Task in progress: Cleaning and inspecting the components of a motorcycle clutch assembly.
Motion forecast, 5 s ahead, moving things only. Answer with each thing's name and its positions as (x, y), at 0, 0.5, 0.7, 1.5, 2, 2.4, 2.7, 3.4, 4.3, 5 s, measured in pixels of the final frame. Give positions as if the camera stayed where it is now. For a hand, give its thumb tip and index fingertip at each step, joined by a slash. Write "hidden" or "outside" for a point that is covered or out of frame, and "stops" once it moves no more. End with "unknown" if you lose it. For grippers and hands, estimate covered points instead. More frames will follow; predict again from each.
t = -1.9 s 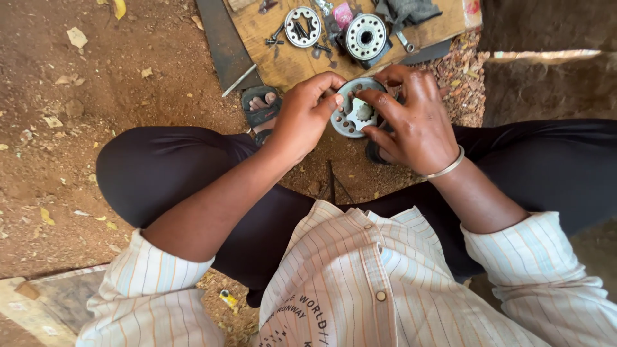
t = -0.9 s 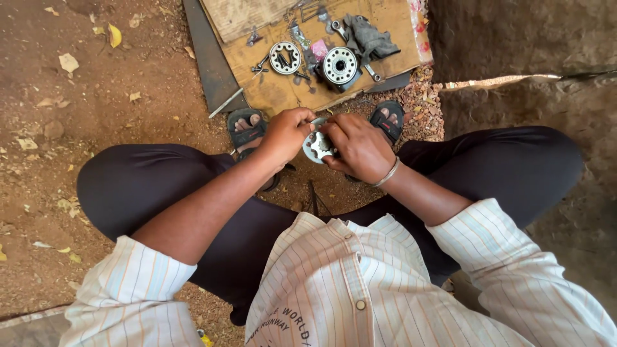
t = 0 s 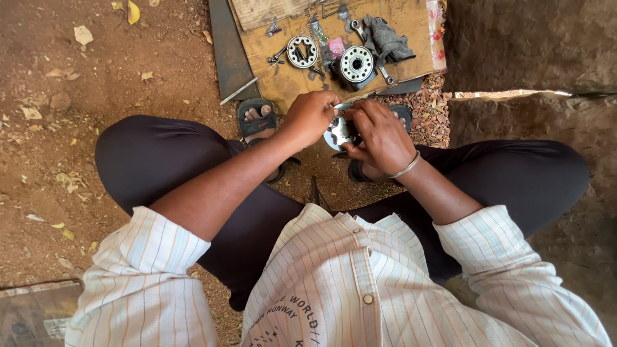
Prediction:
round perforated metal plate: (340, 129) (341, 131) (339, 131) (333, 111) (324, 102) (329, 108) (346, 113) (353, 113) (362, 109) (360, 105)
star-shaped metal gear with shaft: (343, 131) (343, 134) (343, 134) (374, 123) (391, 129) (393, 132) (384, 135) (382, 121) (366, 115) (364, 117)
left hand: (336, 110)/(338, 106) (337, 112)/(338, 107) (338, 112)/(340, 105) (326, 94)/(330, 91) (320, 75)/(329, 85) (320, 71)/(366, 82) (332, 77)/(371, 93) (340, 76)/(377, 90) (346, 72)/(382, 81) (345, 71)/(373, 72)
right hand: (347, 148)/(348, 115) (348, 150)/(346, 117) (350, 151)/(346, 117) (379, 142)/(384, 106) (392, 148)/(402, 114) (394, 151)/(405, 117) (387, 156)/(397, 119) (384, 139)/(399, 107) (368, 131)/(373, 100) (363, 131)/(372, 100)

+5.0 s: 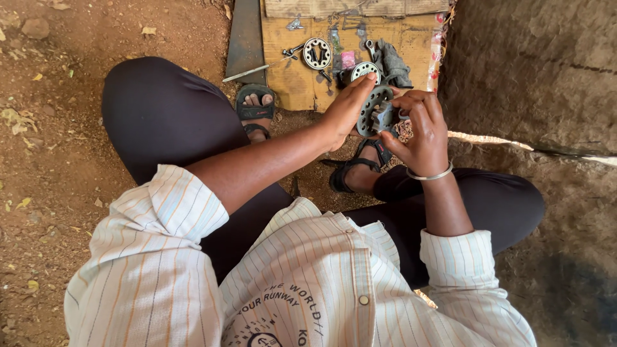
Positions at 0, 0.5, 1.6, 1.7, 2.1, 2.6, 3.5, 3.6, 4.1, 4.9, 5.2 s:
round perforated metal plate: (374, 111) (355, 105) (353, 167) (353, 166) (357, 145) (359, 143) (365, 128) (367, 127) stops
star-shaped metal gear with shaft: (384, 117) (398, 117) (431, 113) (431, 113) (416, 121) (401, 130) (396, 130) (394, 130) (382, 127) (384, 126) (375, 127)
left hand: (371, 75)/(390, 86) (355, 75)/(369, 94) (364, 161)/(368, 153) (363, 158)/(367, 151) (362, 122)/(363, 128) (362, 113)/(361, 116) (363, 99)/(365, 102) (365, 97)/(367, 100) (374, 95)/(378, 101) (379, 95)/(384, 103) (379, 95)/(382, 96)
right hand: (379, 130)/(396, 103) (396, 130)/(413, 105) (429, 127)/(450, 105) (428, 127)/(449, 104) (414, 136)/(433, 112) (398, 148)/(413, 121) (397, 148)/(408, 119) (396, 149)/(407, 119) (382, 146)/(390, 116) (383, 142)/(393, 114) (375, 142)/(385, 115)

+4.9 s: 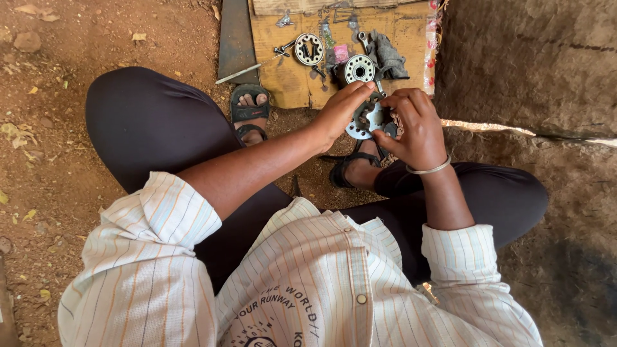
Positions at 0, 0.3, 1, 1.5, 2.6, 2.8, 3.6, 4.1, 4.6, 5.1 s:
round perforated metal plate: (364, 118) (364, 118) (364, 116) (358, 122) (391, 78) (382, 77) (380, 84) stops
star-shaped metal gear with shaft: (376, 117) (368, 118) (366, 116) (360, 124) (397, 80) (387, 79) hidden hidden hidden hidden
right hand: (376, 133)/(384, 105) (368, 134)/(376, 106) (363, 133)/(376, 101) (354, 146)/(365, 91) (382, 97)/(395, 49) (373, 96)/(383, 50) (372, 97)/(379, 50) (376, 98)/(377, 48) stops

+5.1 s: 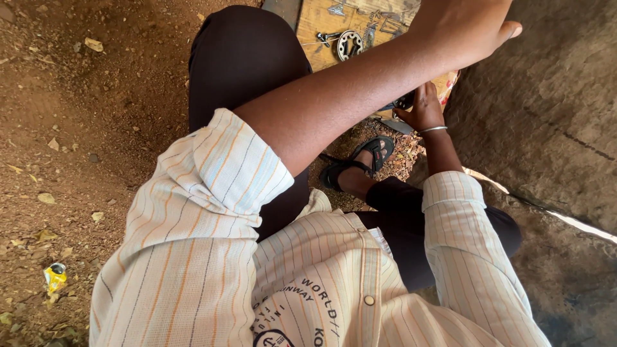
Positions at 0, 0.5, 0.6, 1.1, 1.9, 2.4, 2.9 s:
left hand: (517, 27)/(489, 12) (517, 30)/(497, 3) (517, 31)/(497, 4) (509, 40)/(499, 8) (507, 52)/(503, 14) (502, 55)/(496, 21) (493, 62)/(480, 39)
right hand: (394, 112)/(415, 69) (387, 108)/(406, 72) (386, 107)/(404, 74) (384, 107)/(400, 75) (382, 96)/(396, 73) (381, 94)/(399, 73) (380, 105)/(395, 79)

